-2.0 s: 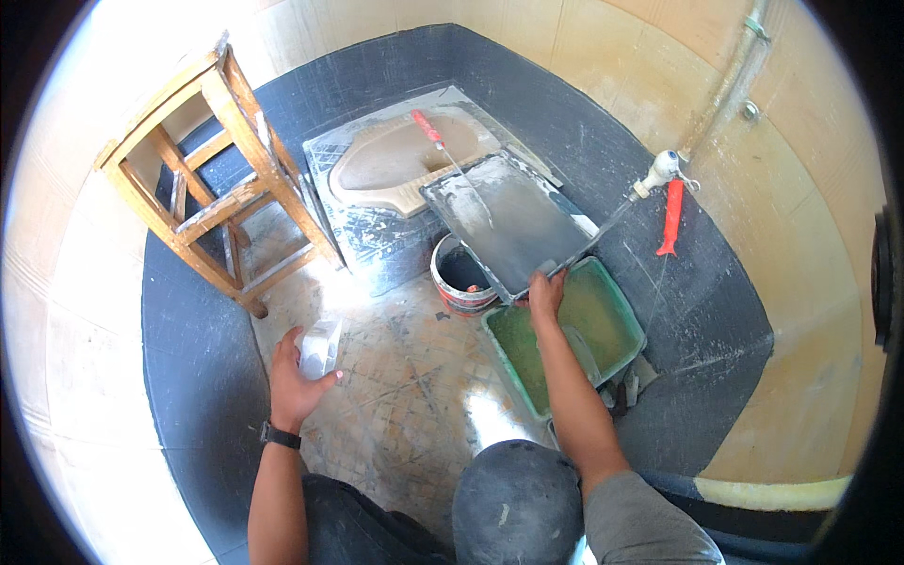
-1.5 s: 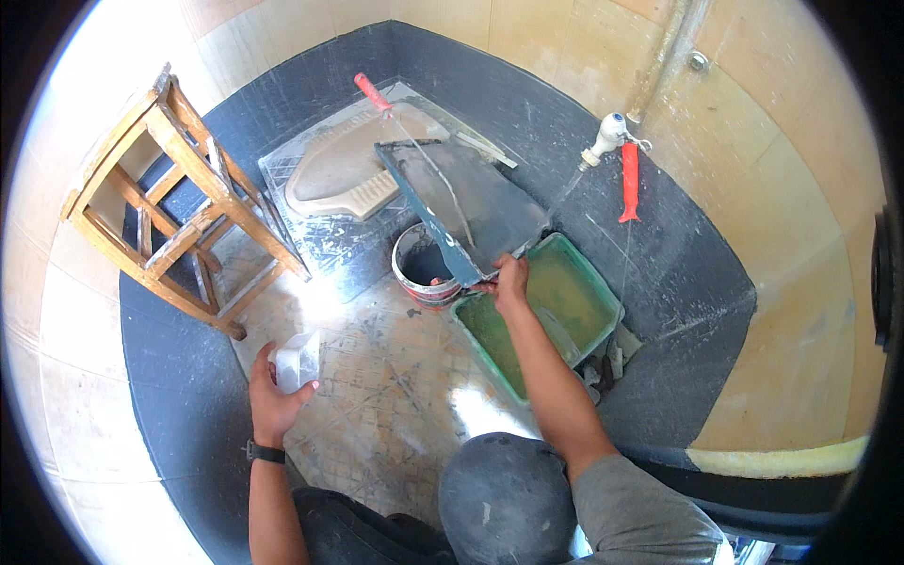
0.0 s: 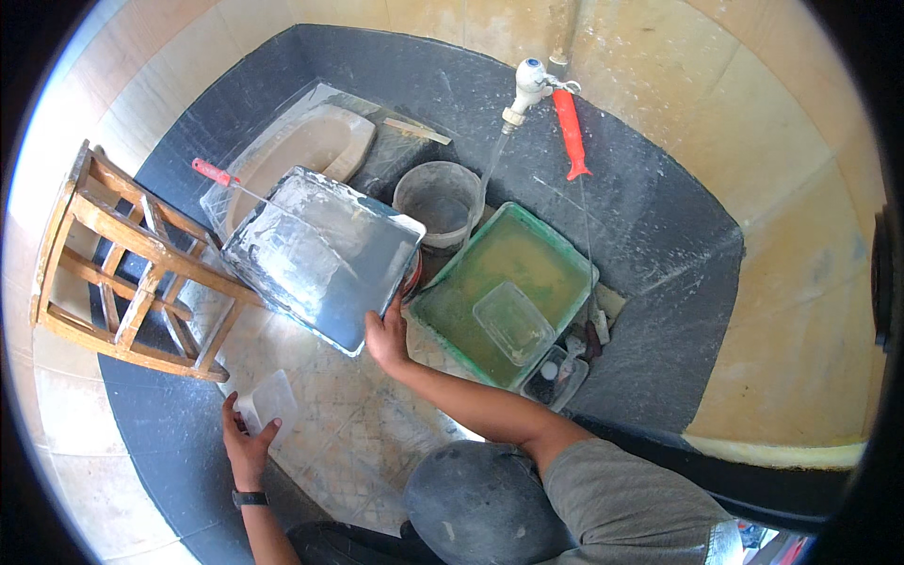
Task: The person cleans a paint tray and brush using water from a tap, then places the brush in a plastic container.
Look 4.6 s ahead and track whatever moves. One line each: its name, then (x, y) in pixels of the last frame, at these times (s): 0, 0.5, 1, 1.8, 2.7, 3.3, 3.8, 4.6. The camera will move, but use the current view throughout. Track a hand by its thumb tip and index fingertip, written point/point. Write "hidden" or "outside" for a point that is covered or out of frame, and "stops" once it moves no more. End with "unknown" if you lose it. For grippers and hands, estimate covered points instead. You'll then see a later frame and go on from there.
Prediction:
blue paint tray: (323, 257) (324, 241) (363, 175) (344, 182) stops
clear plastic container: (268, 407) (267, 407) (269, 408) (267, 402) (276, 403) (271, 409) (293, 390) (318, 369)
paintbrush with red-tipped handle: (387, 284) (387, 284) (387, 284) (388, 282) (351, 264) (347, 282) (473, 264) (452, 240)
left hand: (274, 427)/(235, 396) (273, 428)/(235, 397) (276, 428)/(237, 398) (276, 423)/(237, 395) (287, 417)/(248, 387) (278, 431)/(239, 402) (295, 406)/(256, 372) (321, 379)/(283, 348)
right hand: (372, 313)/(400, 278) (365, 291)/(396, 261) (411, 199)/(423, 178) (389, 278)/(397, 269) (367, 271)/(366, 265) (372, 284)/(361, 260) (486, 271)/(491, 253) (475, 201)/(484, 205)

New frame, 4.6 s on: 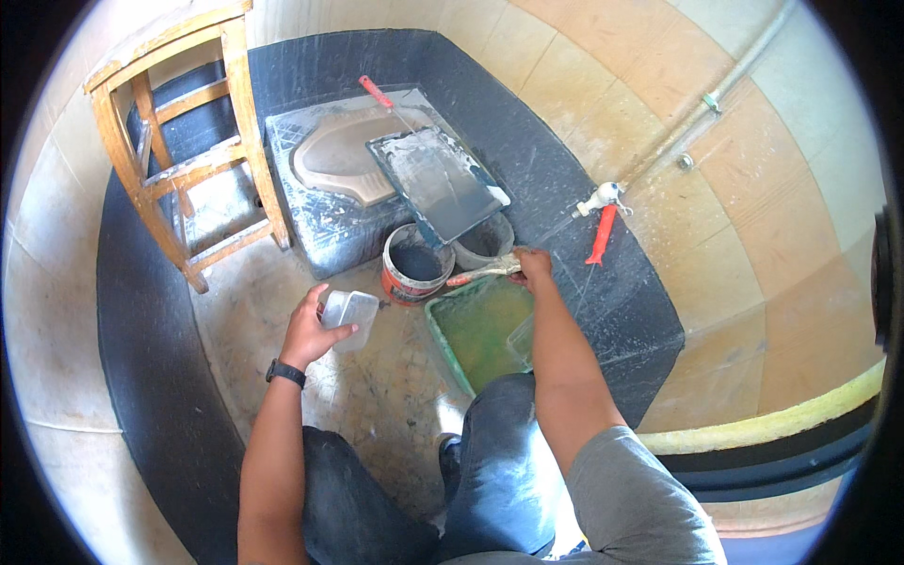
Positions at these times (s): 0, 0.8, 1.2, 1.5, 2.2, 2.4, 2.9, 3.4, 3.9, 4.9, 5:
clear plastic container: (350, 318) (340, 307) (343, 309) (343, 310) (340, 311) (346, 310) (342, 312) stops
paintbrush with red-tipped handle: (489, 270) (478, 259) (502, 269) (500, 267) (500, 270) (502, 263) (492, 262) (497, 263) (491, 248) (499, 270) (510, 279)
left hand: (349, 328)/(325, 285) (345, 312)/(328, 292) (343, 314)/(327, 296) (346, 314)/(329, 296) (340, 314)/(325, 298) (344, 313)/(330, 298) (345, 314)/(332, 297) (342, 314)/(329, 297) (336, 315)/(323, 298) (333, 312)/(318, 297) (341, 313)/(325, 297)
right hand: (515, 250)/(519, 256) (513, 244)/(503, 247) (542, 242)/(515, 249) (519, 235)/(503, 240) (525, 239)/(516, 243) (531, 237)/(523, 240) (528, 238)/(524, 242) (522, 236)/(518, 237) (519, 232)/(507, 237) (519, 247)/(506, 245) (527, 242)/(515, 244)

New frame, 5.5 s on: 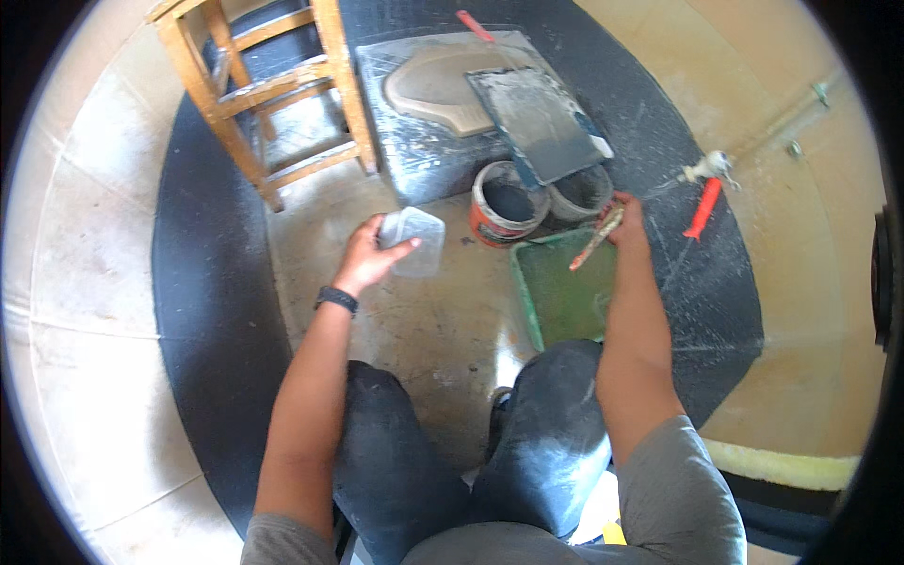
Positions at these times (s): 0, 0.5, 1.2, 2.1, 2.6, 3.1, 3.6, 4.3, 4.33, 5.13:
clear plastic container: (412, 240) (418, 240) (407, 242) (423, 247) (414, 248) (407, 248) (399, 241) (404, 249) (402, 248) (397, 219)
paintbrush with red-tipped handle: (599, 236) (600, 228) (593, 232) (687, 209) (638, 274) (621, 260) (603, 283) (593, 272) (592, 271) (577, 255)
left hand: (413, 243)/(401, 223) (414, 241)/(401, 224) (405, 242)/(395, 225) (413, 244)/(403, 226) (403, 246)/(394, 227) (405, 248)/(386, 227) (402, 243)/(389, 226) (403, 246)/(389, 230) (404, 246)/(390, 230) (384, 218)/(373, 208)
right hand: (618, 194)/(615, 203) (633, 188)/(630, 197) (638, 190)/(632, 191) (699, 148)/(703, 155) (653, 195)/(652, 210) (607, 230)/(614, 234) (594, 246)/(601, 240) (633, 124)/(636, 118) (641, 101)/(644, 92) (536, 243)/(535, 207)

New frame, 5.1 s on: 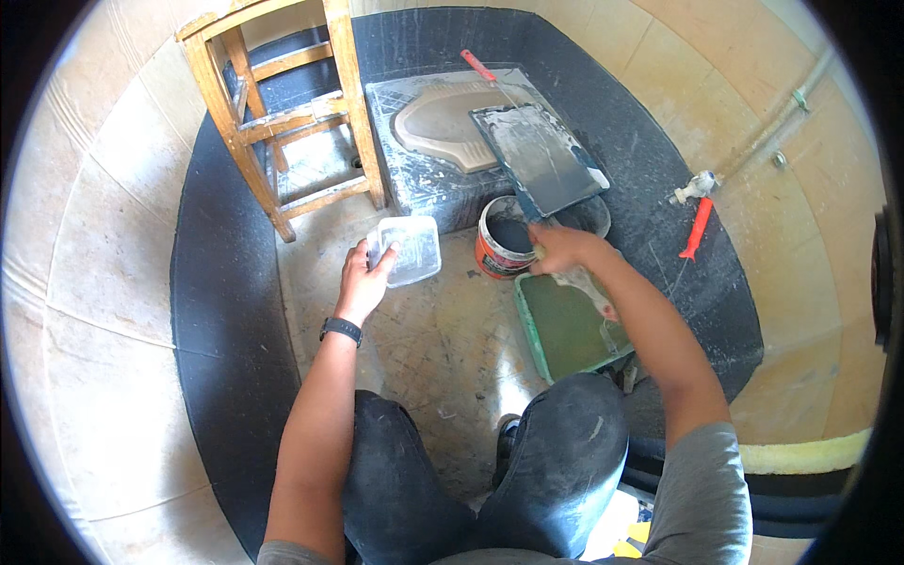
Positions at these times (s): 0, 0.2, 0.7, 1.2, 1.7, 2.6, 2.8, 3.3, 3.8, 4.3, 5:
blue paint tray: (538, 160) (538, 160) (538, 160) (534, 159) (535, 150) (519, 135) (521, 132) (521, 132) (533, 130) (519, 168) (517, 176)
clear plastic container: (405, 250) (431, 250) (431, 254) (345, 225) (350, 244) (339, 240) (333, 242) (325, 245) (324, 245) (319, 246) (325, 256)
paintbrush with red-tipped handle: (576, 280) (510, 260) (449, 257) (357, 227) (361, 247) (347, 247) (342, 250) (335, 249) (333, 248) (329, 250) (338, 259)
left hand: (393, 249)/(382, 240) (397, 243)/(404, 244) (402, 252)/(403, 240) (334, 249)/(326, 240) (330, 260)/(322, 250) (321, 260)/(314, 247) (314, 261)/(307, 249) (308, 262)/(301, 252) (307, 263)/(299, 251) (304, 264)/(296, 252) (306, 270)/(297, 258)
right hand: (537, 271)/(535, 237) (481, 257)/(463, 214) (415, 226)/(390, 186) (552, 189)/(557, 202) (533, 203)/(534, 205) (522, 199)/(509, 195) (519, 198)/(503, 193) (518, 200)/(502, 196) (521, 201)/(503, 195) (533, 222)/(528, 223) (525, 185)/(545, 168)

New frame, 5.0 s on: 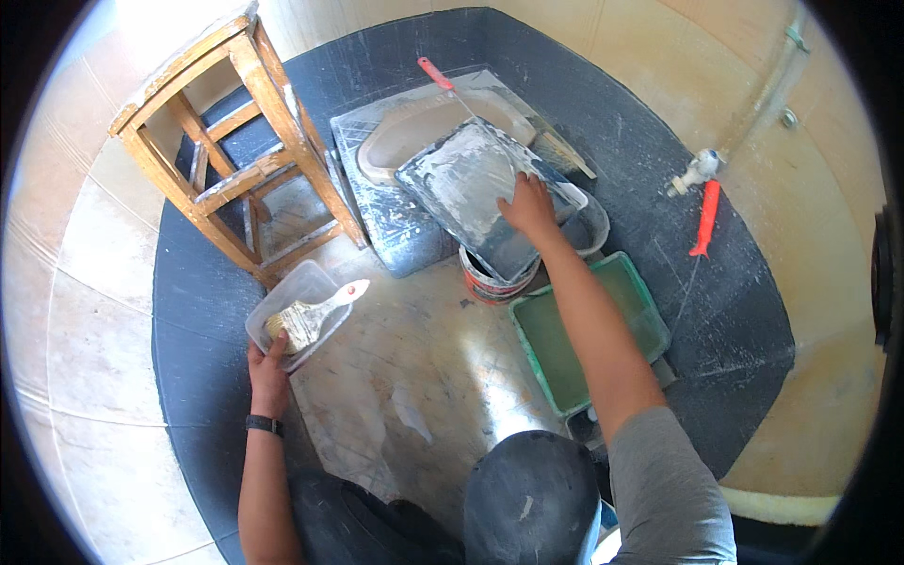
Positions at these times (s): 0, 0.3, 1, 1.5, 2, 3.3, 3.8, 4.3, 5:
blue paint tray: (487, 195) (487, 195) (487, 195) (487, 195) (487, 195) (537, 115) (574, 117) (421, 165) (419, 193)
paint roller with red handle: (480, 123) (481, 119) (566, 109) (588, 158) (305, 271) (211, 339) (237, 337) (199, 365) (199, 380)
clear plastic container: (298, 315) (300, 320) (337, 296) (340, 286) (270, 250) (239, 303) (271, 305) (181, 335) (78, 348)
paintbrush with red-tipped handle: (312, 316) (314, 325) (351, 302) (355, 290) (278, 252) (267, 314) (306, 322) (238, 353) (140, 356)
left hand: (280, 333)/(273, 320) (281, 341)/(274, 326) (313, 316)/(308, 301) (318, 306)/(318, 294) (256, 295)/(270, 272) (188, 344)/(173, 311) (215, 344)/(195, 309) (129, 405)/(111, 361) (69, 450)/(53, 406)
right hand: (505, 200)/(525, 176) (515, 173)/(517, 171) (555, 120)/(549, 117) (593, 68)/(560, 81) (355, 216)/(343, 233) (520, 149)/(537, 153) (613, 114)/(605, 130) (450, 246)/(453, 222) (483, 217)/(473, 213)

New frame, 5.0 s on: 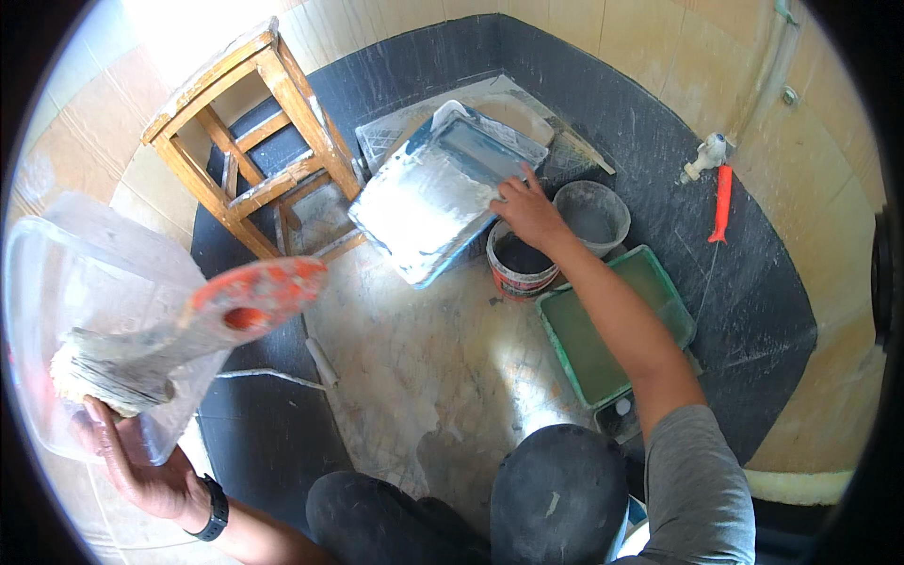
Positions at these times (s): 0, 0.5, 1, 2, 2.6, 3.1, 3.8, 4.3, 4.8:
blue paint tray: (446, 194) (506, 182) (558, 221) (564, 213) stops
paint roller with red handle: (233, 373) (268, 348) (294, 339) (174, 249) (460, 334) (467, 299) (574, 376) (596, 323) (590, 363)
clear plastic container: (113, 332) (170, 308) (211, 293) (315, 246) (578, 467) (366, 562) outside (389, 564) (404, 558)
paintbrush with red-tipped handle: (177, 342) (219, 327) (254, 311) (367, 259) (694, 466) outside outside outside (414, 563)
left hand: (94, 427)/(81, 386) (129, 367)/(118, 343) (159, 342)/(143, 320) (252, 280)/(217, 261) (439, 557)/(392, 482) outside/(296, 532) outside/(353, 564) outside/(347, 548) outside/(355, 545)
right hand: (508, 213)/(499, 211) (566, 214)/(560, 204) (617, 263)/(614, 252) (488, 278)/(478, 316) (478, 265)/(466, 276) (461, 266)/(461, 285) (554, 403)/(577, 401) (590, 361)/(594, 348) (591, 405)/(608, 369)

